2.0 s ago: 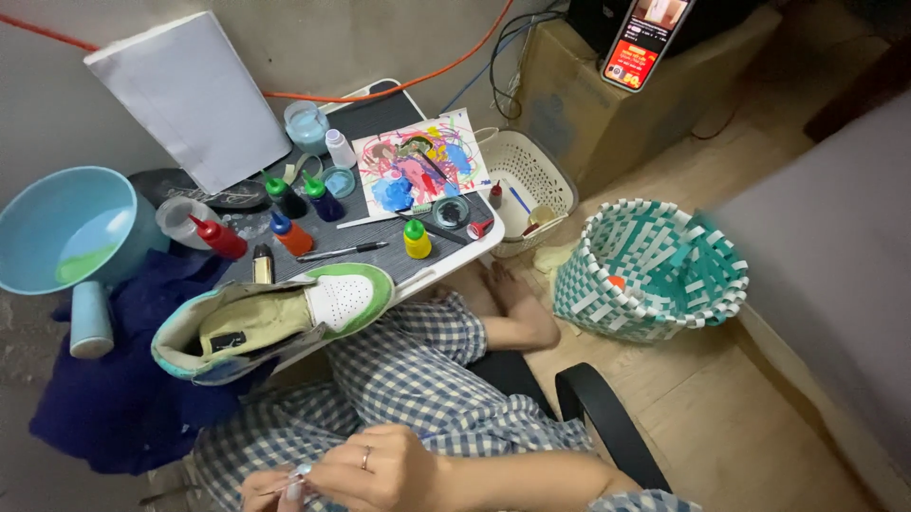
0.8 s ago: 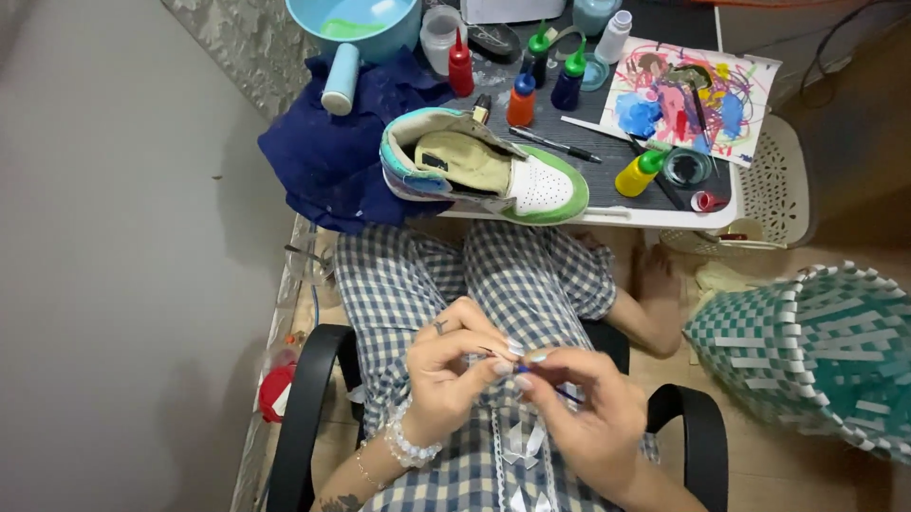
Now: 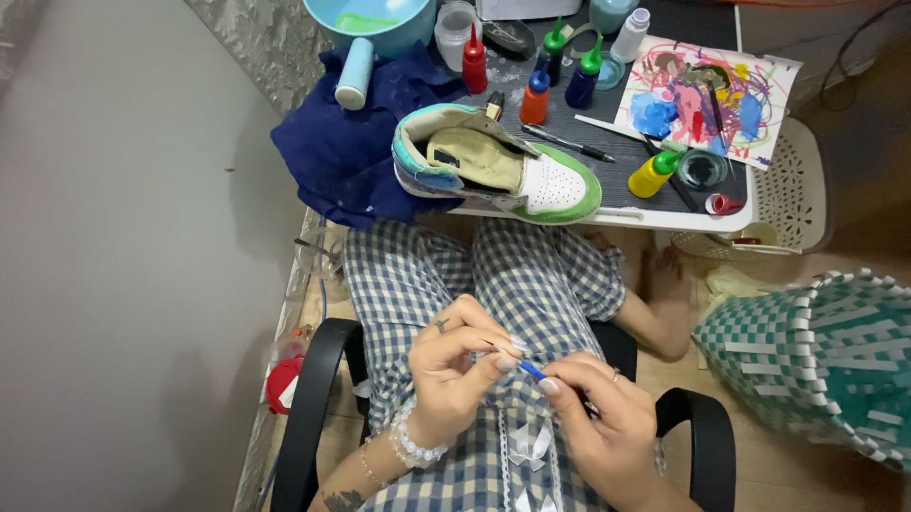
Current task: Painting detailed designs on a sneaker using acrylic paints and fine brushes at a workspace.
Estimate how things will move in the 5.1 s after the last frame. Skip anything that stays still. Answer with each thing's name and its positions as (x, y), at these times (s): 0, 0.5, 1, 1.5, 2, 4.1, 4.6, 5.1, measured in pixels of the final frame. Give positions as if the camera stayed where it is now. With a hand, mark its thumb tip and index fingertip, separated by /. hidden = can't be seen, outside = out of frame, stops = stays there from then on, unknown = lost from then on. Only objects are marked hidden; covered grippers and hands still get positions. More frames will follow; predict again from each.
blue fine paintbrush: (535, 373) (536, 382) (545, 372) (546, 345) (547, 343) (529, 357) (525, 314) (517, 328)
left hand: (513, 353)/(519, 349) (522, 365)/(527, 362) (536, 352)/(542, 351) (542, 335)/(545, 330) (540, 330)/(538, 333) (478, 305)/(478, 313) (506, 291)/(509, 269) (494, 290)/(481, 254)
right hand: (545, 377)/(537, 385) (541, 381)/(535, 406) (548, 369)/(540, 392) (553, 352)/(542, 359) (554, 349)/(540, 352) (532, 333)/(524, 334) (531, 324)/(519, 329) (520, 333)/(516, 330)

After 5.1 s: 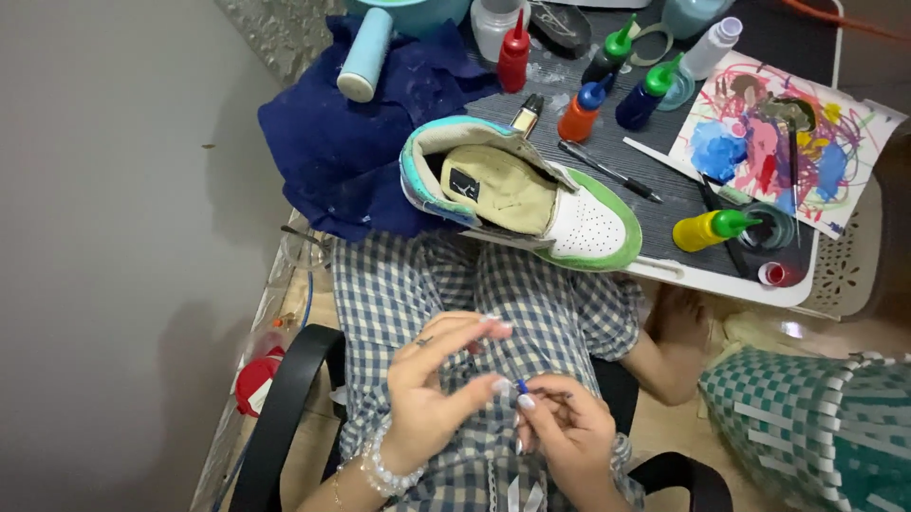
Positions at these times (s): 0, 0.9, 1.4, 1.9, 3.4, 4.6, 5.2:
blue fine paintbrush: (522, 390) (729, 426) outside outside (857, 223) outside outside
painted sneaker: (515, 196) (520, 195) (518, 202) (529, 191) (463, 216) (497, 210) (470, 214)
left hand: (507, 377)/(497, 325) (439, 213)/(453, 189) (443, 202)/(457, 197) (471, 185)/(472, 192) (368, 190)/(378, 190) (410, 179)/(416, 189) (378, 189)/(386, 191)
right hand: (525, 397)/(520, 390) (682, 408)/(671, 379) outside outside (812, 215)/(812, 232) outside (854, 217)/(851, 223)

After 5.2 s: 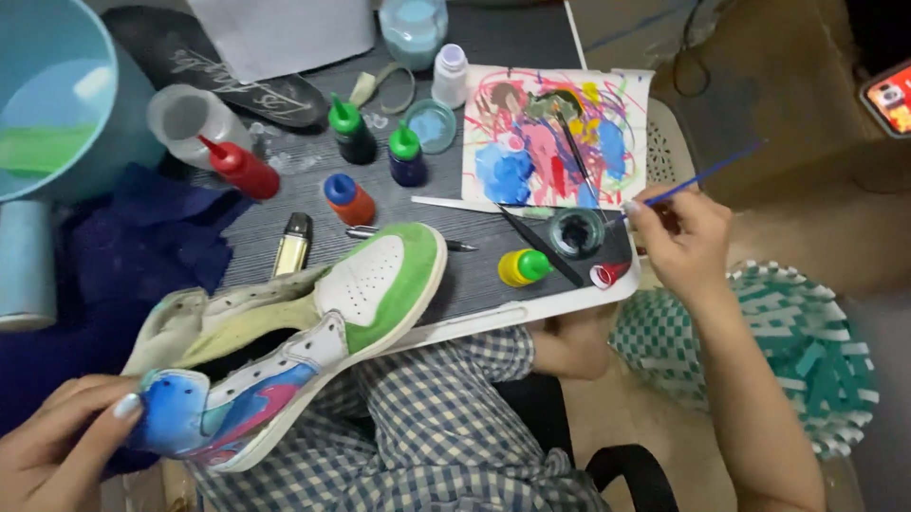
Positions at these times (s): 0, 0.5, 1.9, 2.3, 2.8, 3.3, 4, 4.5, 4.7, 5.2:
blue fine paintbrush: (680, 186) (656, 195) (675, 153) (442, 104) (522, 179) (661, 311) (756, 494) (780, 485) outside (685, 434)
painted sneaker: (285, 348) (269, 351) (323, 350) (323, 350) (311, 359) (295, 360) stops
black paint bottle: (353, 141) (353, 141) (353, 141) (353, 141) (355, 145) (446, 294) (596, 435) (633, 437) (636, 472) (625, 479)
green nozzle cap: (343, 115) (343, 115) (343, 115) (343, 115) (351, 112) (520, 264) (678, 450) (712, 447) (702, 482) (684, 460)
left hand: (135, 404)/(150, 395) (114, 418)/(132, 402) (215, 457)/(238, 435) (226, 473)/(236, 443) outside/(182, 479) (444, 505)/(365, 434) (614, 471)/(620, 405) (640, 466)/(644, 409) (654, 478)/(664, 447) outside
right hand: (633, 200)/(635, 204) (613, 203)/(617, 216) (622, 150)/(612, 145) (392, 117)/(369, 86) (355, 144)/(346, 88) (492, 316)/(533, 231) (652, 479)/(694, 449) (643, 485)/(714, 429) (655, 495)/(718, 482) (664, 475)/(726, 492)

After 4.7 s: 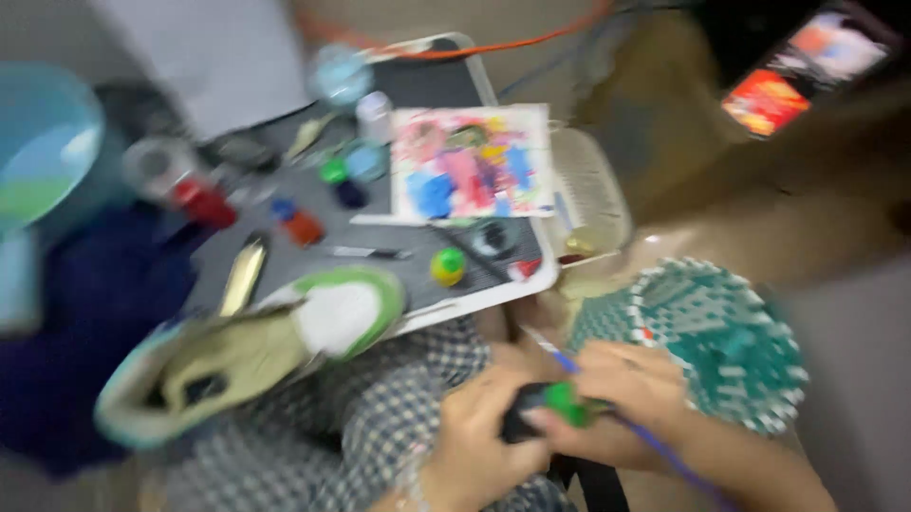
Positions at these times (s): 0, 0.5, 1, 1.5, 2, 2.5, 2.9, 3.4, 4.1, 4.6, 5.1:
blue fine paintbrush: (626, 420) (590, 391) (656, 366) (588, 505) (604, 491) outside (762, 361) (680, 345) (668, 340) stops
black paint bottle: (528, 411) (541, 437) (580, 448) outside (517, 466) (531, 476) (495, 335) (465, 190) (471, 198) (474, 205) (475, 206)
green nozzle cap: (567, 402) (590, 416) (655, 407) outside (555, 481) outside (700, 345) (640, 320) (629, 317) (622, 314) (622, 315)
left hand: (546, 417)/(549, 387) (535, 500)/(546, 468) outside outside outside/(567, 468) outside/(536, 505) (503, 374)/(522, 321) (457, 217)/(484, 182) (448, 201)/(482, 185) (452, 195)/(485, 185) (457, 196)/(479, 185)
right hand: (532, 418)/(579, 401) (577, 431)/(626, 437) (680, 401)/(663, 404) outside outside/(574, 500) outside (689, 364)/(749, 360) (634, 330)/(672, 333) (625, 325)/(662, 329) (619, 326)/(656, 328) (619, 327)/(654, 333)

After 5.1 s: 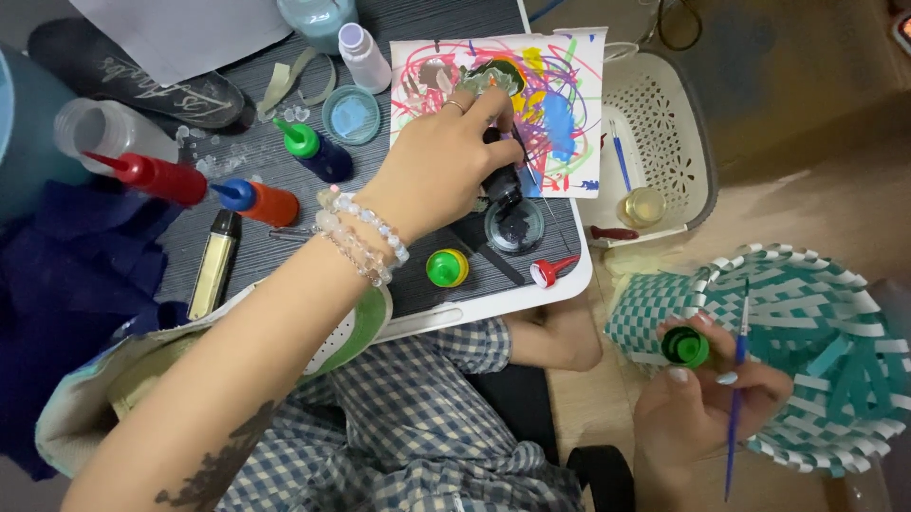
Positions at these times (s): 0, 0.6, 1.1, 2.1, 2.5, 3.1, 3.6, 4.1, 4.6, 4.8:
blue fine paintbrush: (737, 390) (735, 392) (737, 393) (750, 407) (769, 372) (686, 254) (652, 229) (477, 117) (339, 136) (288, 138)
black paint bottle: (500, 179) (502, 180) (506, 184) (511, 154) (517, 160) (522, 200) (486, 197) (352, 136) (266, 149) (244, 146)
green nozzle cap: (686, 346) (684, 347) (685, 349) (694, 357) (702, 309) (584, 215) (525, 212) (321, 161) (210, 148) (161, 168)
left hand: (476, 166)/(506, 152) (475, 162)/(509, 154) (475, 166)/(517, 152) (512, 200)/(535, 130) (523, 216)/(521, 138) (518, 233)/(540, 163) (489, 229)/(510, 170) (385, 184)/(371, 106) (291, 182)/(275, 121) (272, 189)/(245, 115)
right hand: (678, 361)/(729, 378) (675, 361)/(731, 378) (677, 363)/(730, 378) (686, 368)/(746, 389) (677, 321)/(753, 337) (572, 232)/(640, 224) (525, 223)/(579, 200) (362, 180)/(394, 82) (248, 160)/(250, 84) (239, 174)/(176, 92)

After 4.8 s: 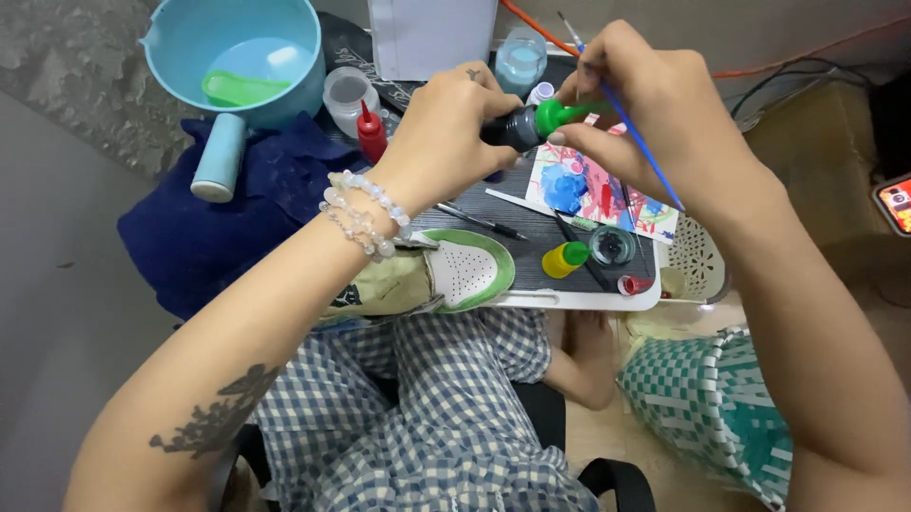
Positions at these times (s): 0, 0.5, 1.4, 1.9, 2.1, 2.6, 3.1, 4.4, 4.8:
blue fine paintbrush: (626, 121) (588, 116) (625, 128) (578, 107) (578, 108) (598, 111) (655, 167) (661, 401) (659, 397)
black paint bottle: (512, 128) (498, 106) (460, 140) (457, 153) (459, 150) (464, 141) (470, 129) hidden hidden
green nozzle cap: (557, 115) (530, 83) (467, 116) (459, 129) (461, 126) stops
small white bottle: (542, 94) (542, 94) (542, 94) (538, 107) (538, 106) (552, 100) (580, 165) (565, 143) (566, 144)
left hand: (516, 159)/(521, 111) (504, 131)/(500, 98) (454, 155)/(448, 129) (453, 162)/(449, 133) (450, 157)/(449, 134) (471, 117)/(484, 66) (572, 199)/(583, 138) (539, 126)/(571, 130) (537, 125)/(569, 124)
right hand: (559, 135)/(593, 83) (532, 91)/(557, 60) (581, 132)/(598, 99) (543, 124)/(565, 86) (539, 125)/(564, 86) (558, 117)/(579, 84) (572, 183)/(626, 153) (637, 374)/(652, 368) (636, 371)/(650, 365)

